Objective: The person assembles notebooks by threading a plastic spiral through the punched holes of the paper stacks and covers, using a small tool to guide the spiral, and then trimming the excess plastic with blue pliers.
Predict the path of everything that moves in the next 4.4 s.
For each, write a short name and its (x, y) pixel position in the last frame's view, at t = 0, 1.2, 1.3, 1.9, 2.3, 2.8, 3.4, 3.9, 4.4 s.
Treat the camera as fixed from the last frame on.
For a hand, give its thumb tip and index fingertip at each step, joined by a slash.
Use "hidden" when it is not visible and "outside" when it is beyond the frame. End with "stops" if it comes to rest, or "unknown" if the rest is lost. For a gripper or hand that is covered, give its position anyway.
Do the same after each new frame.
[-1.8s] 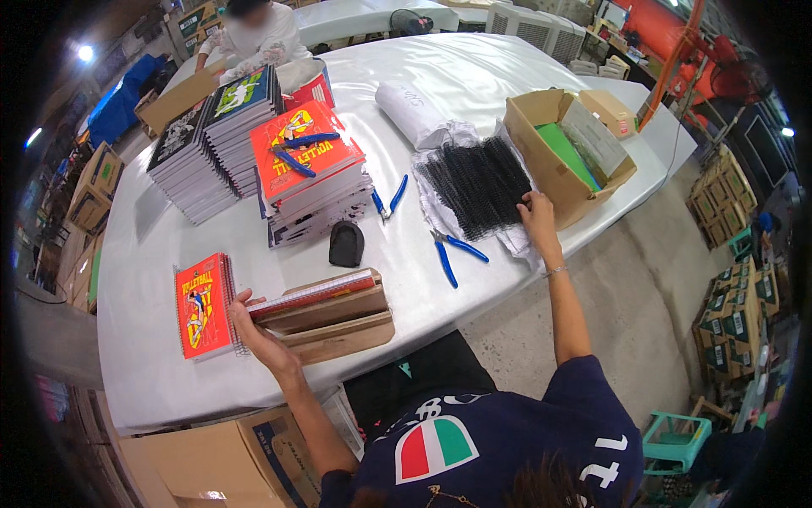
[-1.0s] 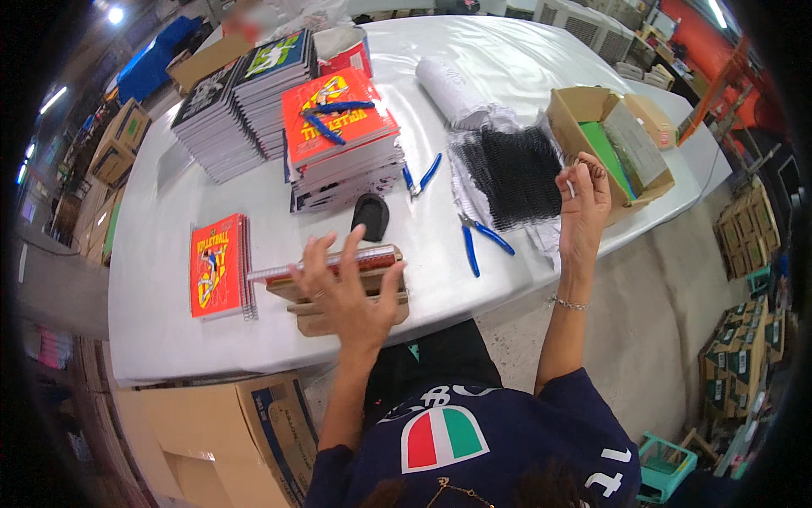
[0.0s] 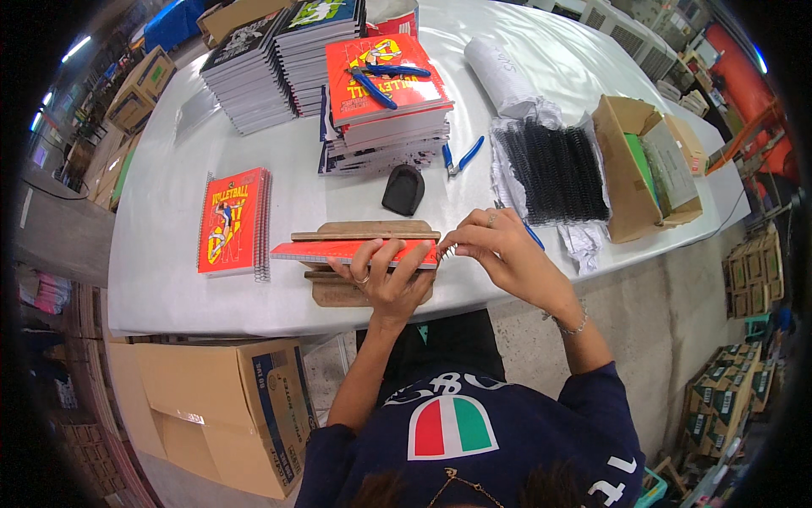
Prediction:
red punched notebook: (355, 251) (353, 237) (352, 238) (348, 236) (348, 238) (347, 238) (362, 239) (365, 229) (357, 231)
wooden slotted stand: (358, 273) (358, 273) (358, 273) (358, 273) (358, 273) (358, 273) (375, 279) stops
black spiral coil: (454, 250) (460, 235) (460, 235) (489, 257) (489, 257) (489, 257) (481, 252) (465, 246) (458, 251)
black rubber guide tool: (403, 189) (403, 189) (403, 189) (403, 189) (409, 186) (441, 200) (443, 223) (430, 207) (418, 202)
left hand: (431, 256)/(427, 248) (434, 243)/(426, 204) (434, 242)/(426, 205) (439, 250)/(436, 233) (437, 246)/(432, 227) (435, 245)/(426, 224) (407, 244)/(380, 232) (407, 239)/(381, 227) (397, 241)/(363, 212)
right hand: (463, 252)/(450, 246) (452, 238)/(446, 228) (452, 239)/(446, 228) (453, 206)/(449, 220) (418, 216)/(391, 184) (468, 205)/(429, 178) (471, 238)/(441, 225) (440, 227)/(440, 210) (436, 221)/(425, 209)

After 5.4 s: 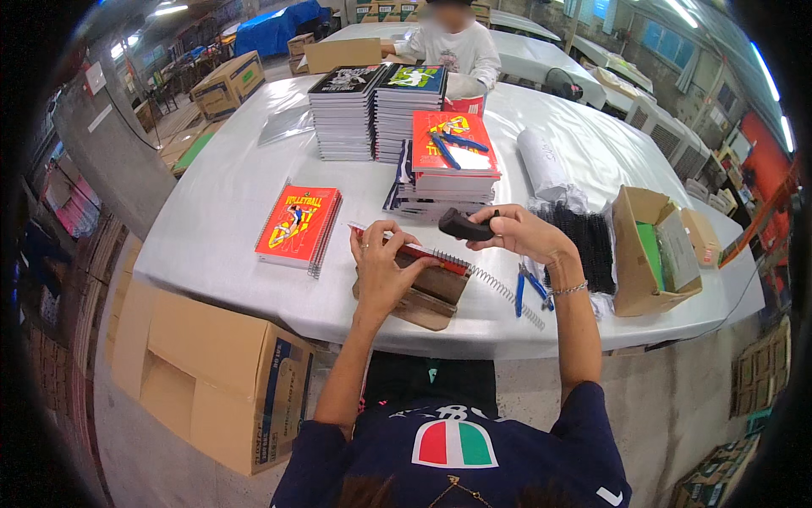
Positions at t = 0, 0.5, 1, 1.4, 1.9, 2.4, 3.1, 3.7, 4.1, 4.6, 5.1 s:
black spiral coil: (488, 279) (486, 286) (486, 281) (489, 277) (490, 276) (491, 274) (488, 261) stops
black rubber guide tool: (464, 226) (450, 255) (456, 233) (441, 244) (442, 240) (440, 236) (454, 232) stops
blue-handled pliers: (528, 284) (528, 284) (528, 284) (528, 284) (528, 284) (528, 284) (528, 293) (446, 298) (434, 290) stops
left hand: (431, 263)/(413, 247) (426, 267)/(414, 252) (426, 262)/(411, 250) (426, 259)/(410, 248) (430, 262)/(411, 249) (431, 257)/(412, 247) (438, 251)/(429, 241) (426, 247)/(434, 236) (426, 248)/(436, 239) (427, 248)/(436, 242) (438, 253)/(437, 245)
right hand: (487, 221)/(465, 227) (464, 268)/(458, 261) (472, 237)/(455, 237) (454, 258)/(450, 253) (444, 252)/(451, 248) (454, 249)/(451, 244) (512, 300)/(535, 283) (455, 288)/(424, 291) (446, 275)/(413, 282) (447, 272)/(417, 282) (451, 272)/(425, 293)

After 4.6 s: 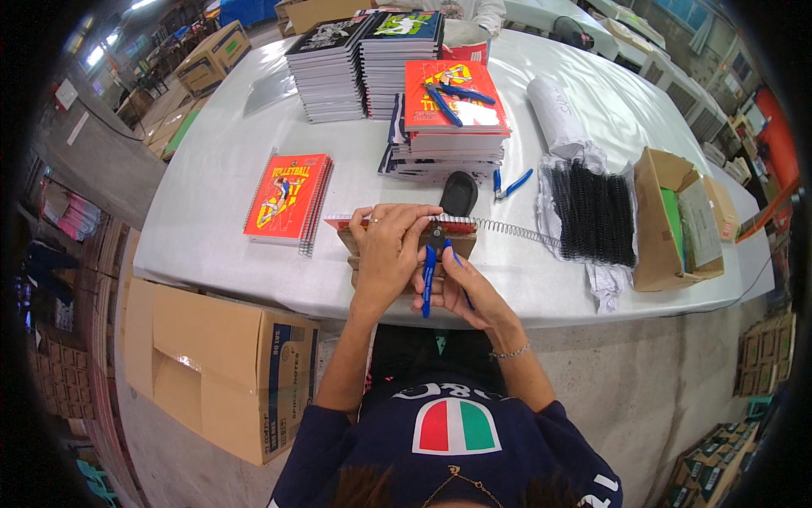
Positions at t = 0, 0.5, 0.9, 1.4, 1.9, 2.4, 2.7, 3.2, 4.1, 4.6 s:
red punched notebook: (403, 226) (405, 225) (402, 226) (414, 224) (414, 224) (406, 224) (417, 227) stops
black spiral coil: (497, 226) (497, 226) (497, 226) (497, 226) (497, 226) (497, 226) (497, 226) (506, 277) stops
black rubber guide tool: (458, 194) (458, 194) (458, 194) (458, 194) (458, 194) (458, 192) (468, 194) (472, 228) (468, 227) (459, 219)
blue-handled pliers: (438, 264) (438, 263) (437, 260) (541, 261) (538, 267) stops
left hand: (426, 222)/(437, 213) (439, 226)/(439, 216) (436, 224)/(435, 217) (572, 163)/(572, 145) (613, 190)/(623, 158) (427, 234)/(406, 213) (445, 243)/(425, 218) (442, 243)/(425, 221) stops
right hand: (451, 247)/(417, 259) (455, 247)/(426, 272) (447, 250)/(419, 274) (513, 267)/(536, 252) (491, 241)/(498, 222) (460, 220)/(460, 190) (471, 214)/(472, 205) (493, 238)/(490, 233) (472, 224)/(486, 234) (472, 219)/(484, 229)

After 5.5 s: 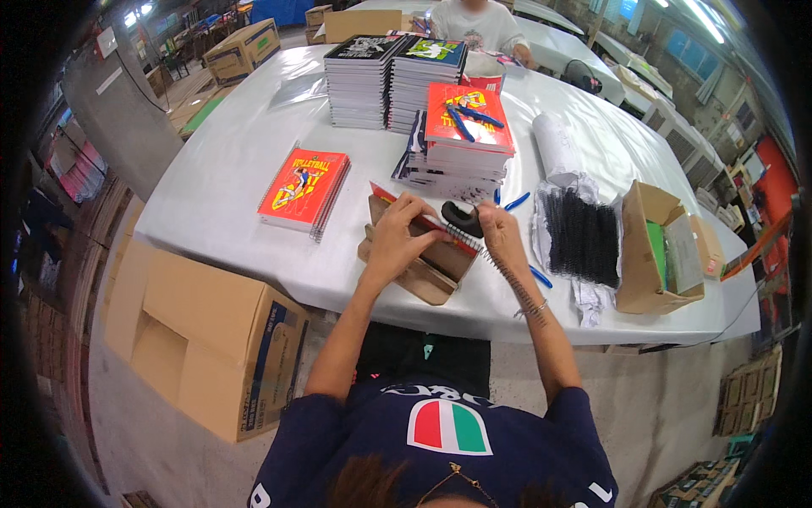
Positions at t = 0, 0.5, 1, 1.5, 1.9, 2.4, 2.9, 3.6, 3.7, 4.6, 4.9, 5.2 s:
red punched notebook: (426, 224) (426, 224) (429, 217) (429, 219) (427, 211) (421, 216) (421, 217) (422, 228) (422, 227) (425, 247) stops
black spiral coil: (500, 268) (504, 263) (504, 263) (504, 263) (487, 234) (461, 224) (470, 229) (470, 247) (470, 246) (490, 261) stops
black rubber guide tool: (462, 218) (482, 203) (480, 222) (473, 215) stops
blue-handled pliers: (528, 273) (528, 273) (528, 273) (528, 273) (528, 273) (528, 273) (528, 273) (528, 273) (528, 273) (523, 281) (550, 247) (512, 256)
left hand: (443, 235)/(432, 216) (448, 238)/(435, 216) (450, 234)/(454, 223) (453, 236)/(453, 225) (446, 223)/(443, 210) (448, 226)/(444, 218) (445, 231)/(444, 222) (435, 247)/(445, 235) (437, 247)/(441, 233) (429, 260)/(442, 256) (436, 267)/(443, 264) (447, 279)/(444, 263)
right hand: (477, 210)/(481, 227) (512, 187)/(476, 204) (471, 239)/(489, 223) (507, 216)/(501, 202) (464, 232)/(470, 215) (466, 229)/(466, 222) (467, 234)/(469, 224) (466, 254)/(466, 235) (464, 254)/(465, 235) (540, 285)/(537, 263) (567, 249)/(559, 227) (520, 244)/(515, 235)

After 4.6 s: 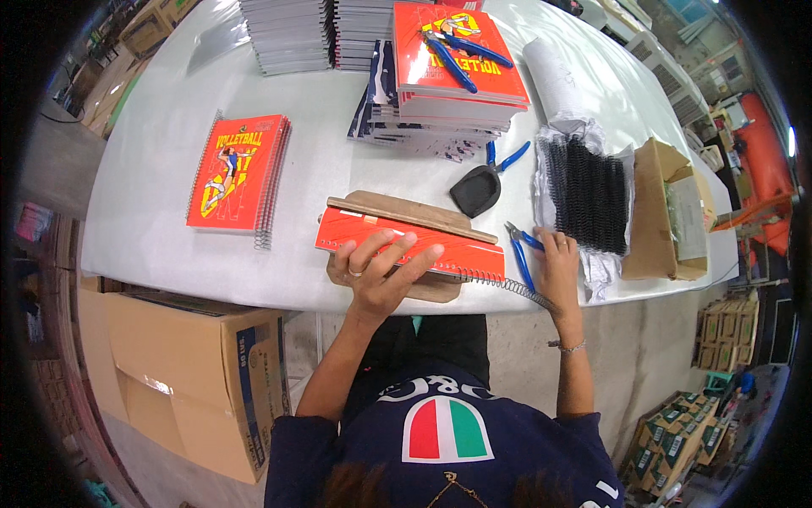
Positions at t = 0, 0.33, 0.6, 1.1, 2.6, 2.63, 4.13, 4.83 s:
red punched notebook: (412, 249) (412, 250) (410, 254) (410, 254) (420, 227) (420, 226) (426, 205) (425, 204)
blue-handled pliers: (524, 249) (566, 227) (537, 267) (502, 293) (483, 195) (485, 193) (486, 263) (479, 253)
left hand: (417, 254)/(435, 252) (427, 262)/(437, 261) (442, 274)/(439, 261) (451, 283)/(444, 262) (437, 233)/(440, 225) (439, 231)/(440, 223) (451, 201)/(445, 196) (455, 201)/(450, 196)
right hand: (543, 253)/(540, 229) (585, 228)/(577, 201) (547, 253)/(541, 239) (518, 274)/(509, 256) (486, 198)/(492, 205) (488, 199)/(494, 206) (515, 255)/(514, 223) (502, 242)/(499, 236)

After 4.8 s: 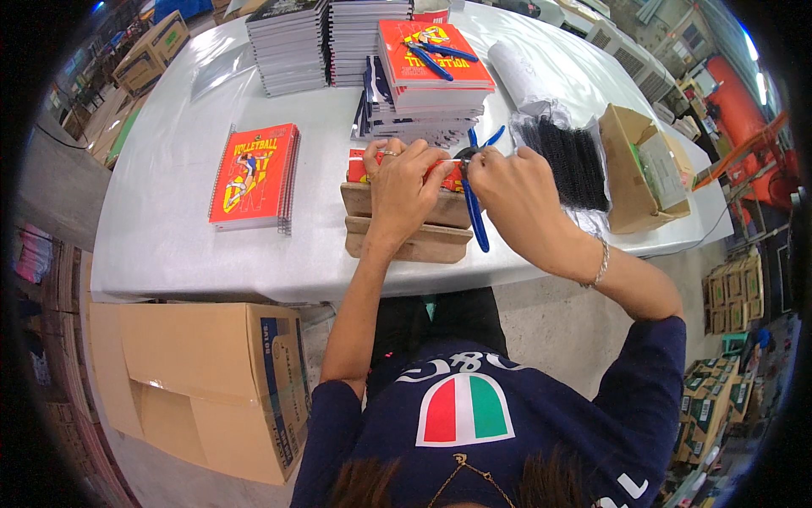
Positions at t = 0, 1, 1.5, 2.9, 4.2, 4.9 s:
red punched notebook: (425, 171) (427, 185) (421, 189) (414, 200) (415, 190) (410, 198)
wooden slotted stand: (414, 224) (408, 231) (407, 237) (401, 239) (403, 230) (401, 232)
black spiral coil: (516, 215) (516, 215) (516, 215) (506, 222) (491, 202) (468, 205)
black rubber guide tool: (464, 156) (464, 156) (468, 166) (491, 176) (470, 163) (435, 170)
blue-handled pliers: (475, 197) (550, 156) (524, 202) stops
left hand: (448, 164)/(444, 163) (440, 186)/(438, 179) (444, 204)/(433, 181) (429, 205)/(428, 191) (412, 188)/(376, 156) (401, 189)/(366, 163)
right hand: (491, 186)/(488, 181) (535, 155)/(531, 156) (455, 195)/(462, 165) (483, 209)/(468, 190) (472, 178)/(451, 174) (441, 186)/(438, 178)

